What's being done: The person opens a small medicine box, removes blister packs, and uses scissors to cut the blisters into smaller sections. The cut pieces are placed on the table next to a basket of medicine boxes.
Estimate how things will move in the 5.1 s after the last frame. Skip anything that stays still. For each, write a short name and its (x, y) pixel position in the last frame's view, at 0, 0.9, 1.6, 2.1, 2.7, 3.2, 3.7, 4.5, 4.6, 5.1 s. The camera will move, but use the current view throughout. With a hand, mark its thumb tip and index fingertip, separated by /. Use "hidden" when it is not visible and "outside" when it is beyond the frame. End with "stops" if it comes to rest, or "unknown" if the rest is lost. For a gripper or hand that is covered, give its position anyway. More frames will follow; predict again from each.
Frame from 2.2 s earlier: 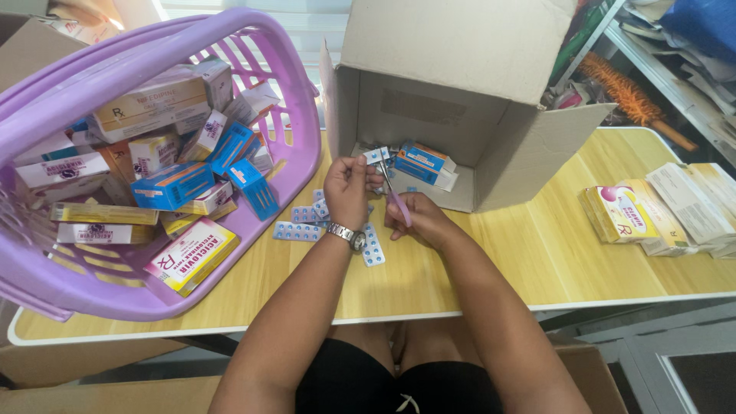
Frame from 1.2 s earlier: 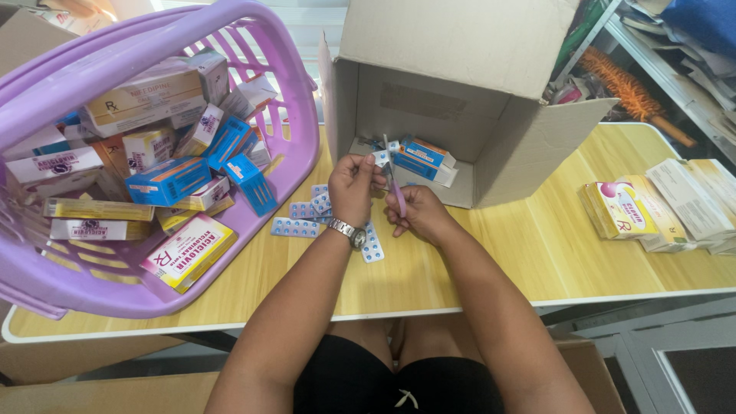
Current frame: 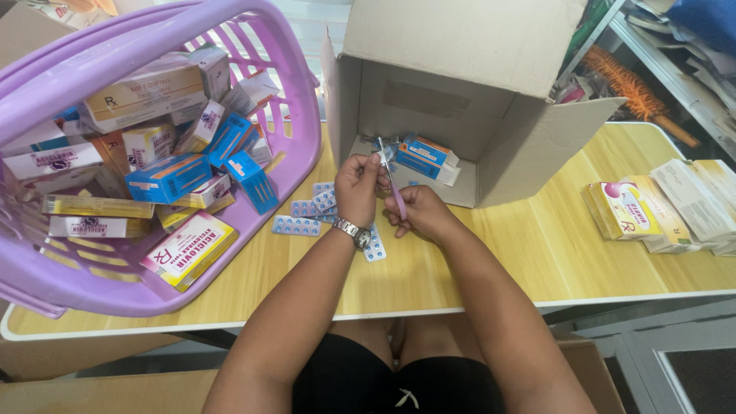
pink-handled scissors: (392, 185) (406, 178) (404, 177) (420, 177) (411, 186) (390, 199) stops
blister pack of blue pills: (325, 201) hidden (362, 160) (393, 168) (392, 164) (354, 135) (374, 147) stops
left hand: (376, 156)/(378, 165) (360, 188)/(359, 180) (372, 174)/(362, 159) (383, 183)/(395, 176) (387, 168)/(387, 173) (353, 144)/(358, 152) (372, 153)/(374, 163) (372, 154)/(376, 158) stops
right hand: (387, 198)/(389, 210) (397, 188)/(397, 203) (395, 191)/(397, 205) (404, 188)/(405, 186) (395, 195)/(408, 177) (387, 220)/(395, 222) (391, 213)/(394, 217) stops

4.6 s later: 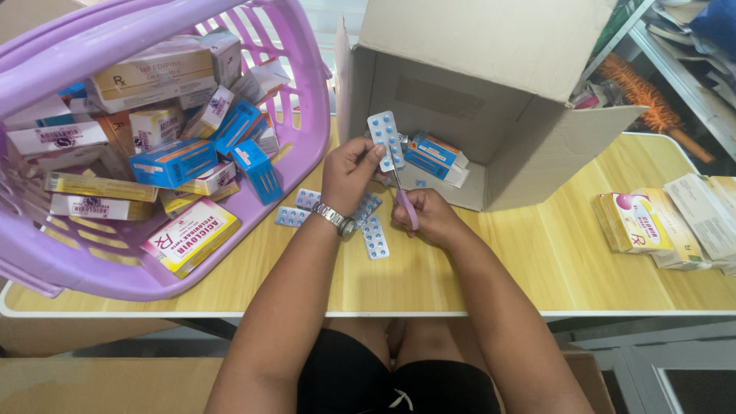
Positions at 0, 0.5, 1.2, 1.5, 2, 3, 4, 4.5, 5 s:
pink-handled scissors: (401, 191) (401, 191) (402, 192) (410, 188) (408, 188) (411, 187) (410, 182) stops
blister pack of blue pills: (386, 141) (386, 141) (386, 140) (399, 154) (399, 155) (398, 155) (403, 163) (403, 146) (394, 148)
left hand: (382, 147)/(386, 152) (382, 147)/(386, 152) (382, 146)/(385, 154) (394, 159)/(395, 170) (395, 159)/(394, 173) (394, 160)/(397, 170) (398, 167)/(403, 172) (398, 151)/(396, 149) (389, 147)/(394, 135)
right hand: (394, 209)/(397, 216) (392, 210)/(396, 216) (392, 209)/(397, 216) (403, 199)/(400, 210) (400, 197)/(399, 209) (406, 196)/(403, 209) (402, 194)/(406, 209) (410, 188)/(409, 203) (408, 189)/(404, 204)

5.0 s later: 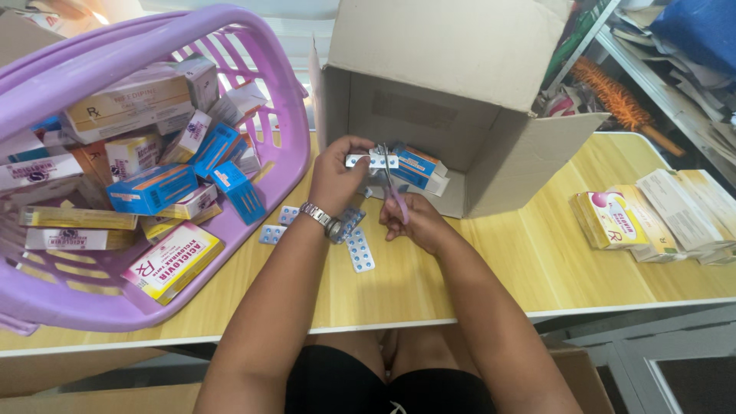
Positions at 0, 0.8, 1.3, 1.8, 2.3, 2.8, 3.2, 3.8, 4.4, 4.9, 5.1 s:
left hand: (366, 160)/(370, 148) (364, 161)/(360, 152) (364, 162)/(360, 152) (361, 157)/(353, 143) (373, 166)/(365, 149) (372, 165)/(364, 148) (362, 161)/(355, 150) (349, 153)/(339, 144) (366, 163)/(356, 152) (361, 159)/(351, 150) (354, 153)/(343, 147)

